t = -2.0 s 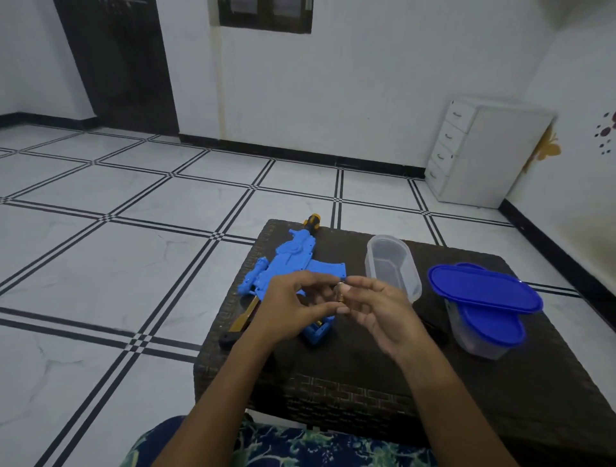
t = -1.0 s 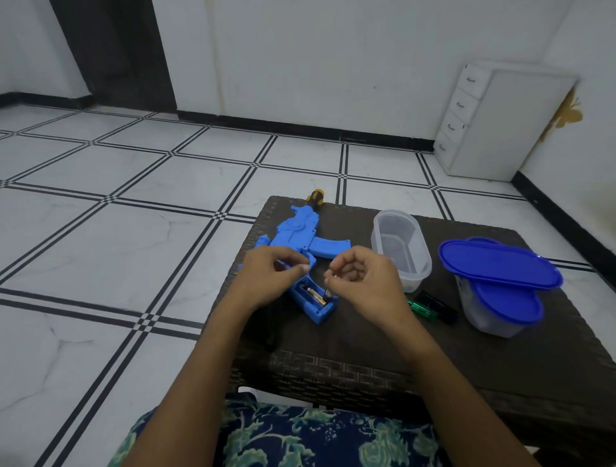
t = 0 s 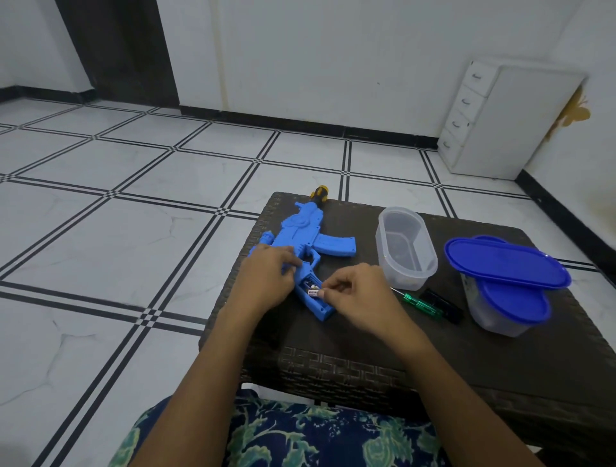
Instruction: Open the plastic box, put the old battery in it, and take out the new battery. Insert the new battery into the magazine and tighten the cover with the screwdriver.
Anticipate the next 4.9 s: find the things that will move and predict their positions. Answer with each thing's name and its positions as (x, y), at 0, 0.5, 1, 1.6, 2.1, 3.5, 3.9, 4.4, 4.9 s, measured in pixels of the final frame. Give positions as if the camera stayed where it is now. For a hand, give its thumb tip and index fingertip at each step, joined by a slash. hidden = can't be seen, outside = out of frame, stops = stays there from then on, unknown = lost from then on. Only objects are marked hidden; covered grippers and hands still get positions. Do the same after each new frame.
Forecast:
left hand: (291, 267)/(301, 262) (287, 265)/(302, 258) (286, 268)/(301, 260) (296, 261)/(303, 258) (294, 260)/(301, 258) (296, 269)/(300, 260) (295, 268)/(300, 259) (350, 258)/(356, 254) (424, 272)/(434, 252)
right hand: (318, 290)/(319, 291) (322, 294)/(309, 281) (301, 283)/(315, 282) (408, 261)/(404, 248) (403, 244)/(398, 242) (298, 288)/(299, 285) (291, 310)/(307, 297) (400, 253)/(413, 224) (483, 268)/(477, 259)

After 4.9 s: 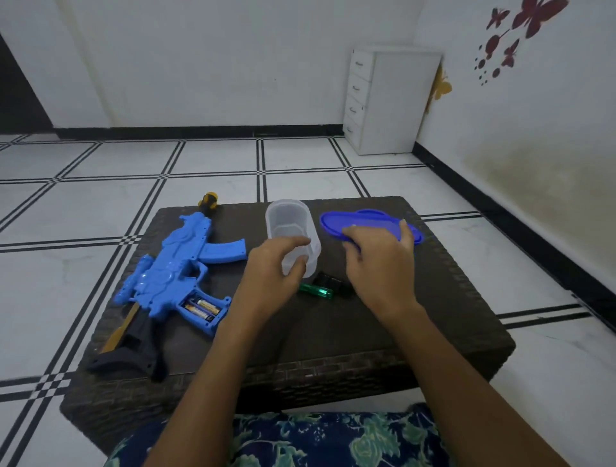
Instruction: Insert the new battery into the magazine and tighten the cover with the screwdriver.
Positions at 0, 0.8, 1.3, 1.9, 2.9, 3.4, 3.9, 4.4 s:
clear oval plastic box: (292, 234) (292, 234) (292, 234) (292, 234) (299, 243) (306, 237) stops
blue oval lid: (370, 225) (300, 212) (289, 228) (292, 231) (298, 216) (308, 221) stops
black battery cover: (333, 284) (333, 284) (333, 284) (333, 284) (333, 284) (325, 281) (317, 279) (246, 269)
left hand: (303, 258)/(308, 237) (282, 208)/(286, 222) (269, 223)/(265, 223) (283, 210)/(274, 193) (194, 272)/(203, 261) (198, 299)/(207, 286) (219, 292)/(226, 292) (239, 285)/(242, 265)
right hand: (352, 241)/(347, 234) (321, 213)/(319, 232) (311, 224)/(313, 244) (288, 214)/(295, 197) (272, 230)/(299, 221) (319, 282)/(321, 280) (321, 284)/(322, 271) (237, 271)/(241, 259)

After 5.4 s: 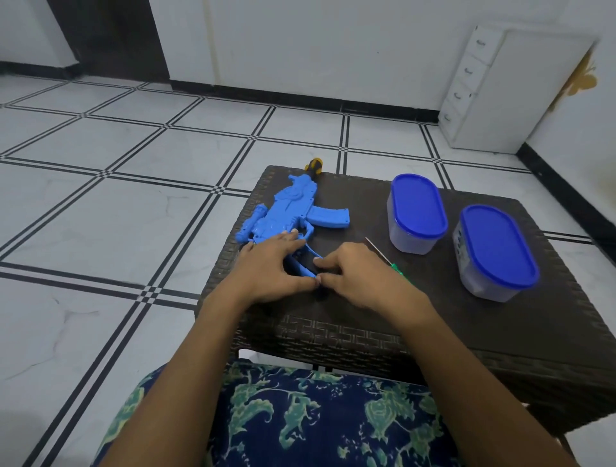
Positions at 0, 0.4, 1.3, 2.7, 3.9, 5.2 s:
black battery cover: (306, 261) (308, 261) (313, 267) stops
tiny metal screw: (360, 245) (360, 245) (360, 245) (360, 245) (334, 254) (320, 265)
left hand: (321, 280)/(308, 236) (333, 280)/(308, 236) (317, 262)/(306, 242) (319, 258)/(303, 240) stops
right hand: (317, 275)/(314, 265) (328, 275)/(308, 251) (332, 275)/(324, 256) (391, 254)/(384, 250) (338, 246)/(334, 249) (319, 268)/(321, 256)

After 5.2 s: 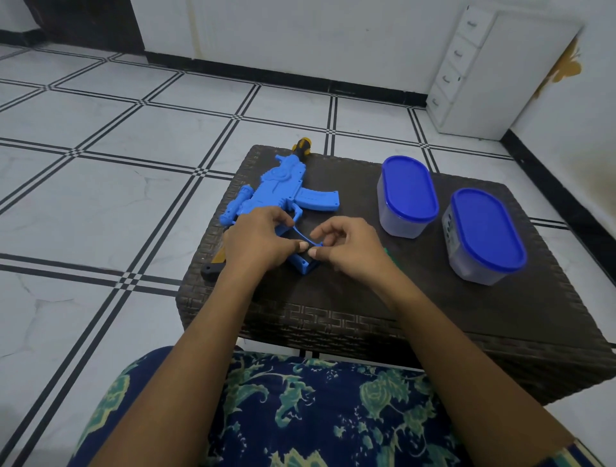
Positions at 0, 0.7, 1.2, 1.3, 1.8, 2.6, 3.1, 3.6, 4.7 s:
green-handled screwdriver: (387, 254) (387, 254) (387, 254) (387, 254) (361, 261) (337, 197) (342, 195) (339, 195) (346, 201)
right hand: (308, 253)/(311, 241) (312, 254)/(317, 244) (375, 290)/(394, 271) (379, 281)/(384, 277) (352, 268)/(345, 256) (329, 201)/(337, 165) (332, 202)/(335, 164) (325, 206)/(327, 161) (328, 202)/(328, 166)

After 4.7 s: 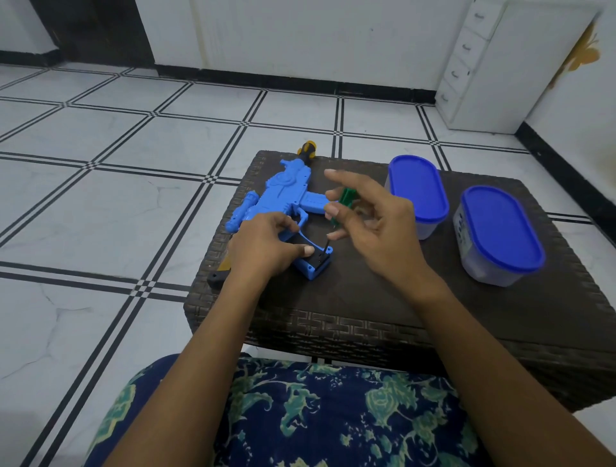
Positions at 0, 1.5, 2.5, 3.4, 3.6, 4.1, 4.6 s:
green-handled screwdriver: (341, 208) (339, 204) (342, 208) (369, 203) (403, 196) (401, 255) (403, 254)
left hand: (316, 247)/(299, 228) (316, 247)/(298, 230) (316, 246)/(298, 231) (317, 248)/(299, 230) (315, 247)/(299, 225) (332, 236)/(325, 228) (374, 229)/(366, 254)
right hand: (332, 206)/(330, 169) (329, 206)/(332, 173) (322, 212)/(336, 185) (344, 200)/(350, 186) (368, 195)/(381, 188) (378, 264)/(371, 261) (384, 278)/(375, 251)

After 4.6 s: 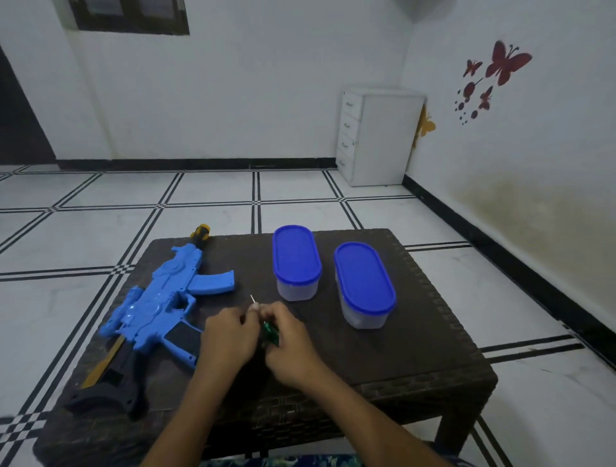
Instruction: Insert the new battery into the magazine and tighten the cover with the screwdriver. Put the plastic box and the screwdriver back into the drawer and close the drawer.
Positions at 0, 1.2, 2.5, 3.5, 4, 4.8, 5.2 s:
clear oval plastic box: (296, 271) (296, 271) (294, 283) (301, 296) (301, 294) (301, 291) (295, 293)
blue oval lid: (296, 254) (296, 254) (294, 269) (301, 281) (301, 279) (300, 276) (295, 279)
plastic box with blue lid: (364, 286) (364, 286) (364, 286) (362, 285) (353, 289) (355, 285) (350, 288)
green-handled screwdriver: (266, 324) (250, 284) (260, 273) (265, 277) (266, 274) (270, 264) (266, 262)
left hand: (255, 301)/(253, 326) (255, 284)/(263, 287) (298, 260)/(284, 284) (300, 274)/(286, 293) (298, 269)/(284, 290) (296, 269)/(287, 279) (290, 268)/(283, 277)
right hand: (271, 346)/(258, 322) (286, 278)/(292, 247) (285, 300)/(286, 275) (371, 267)/(380, 276) (378, 274)/(366, 284) (365, 282)/(366, 286) (344, 273)/(355, 277)

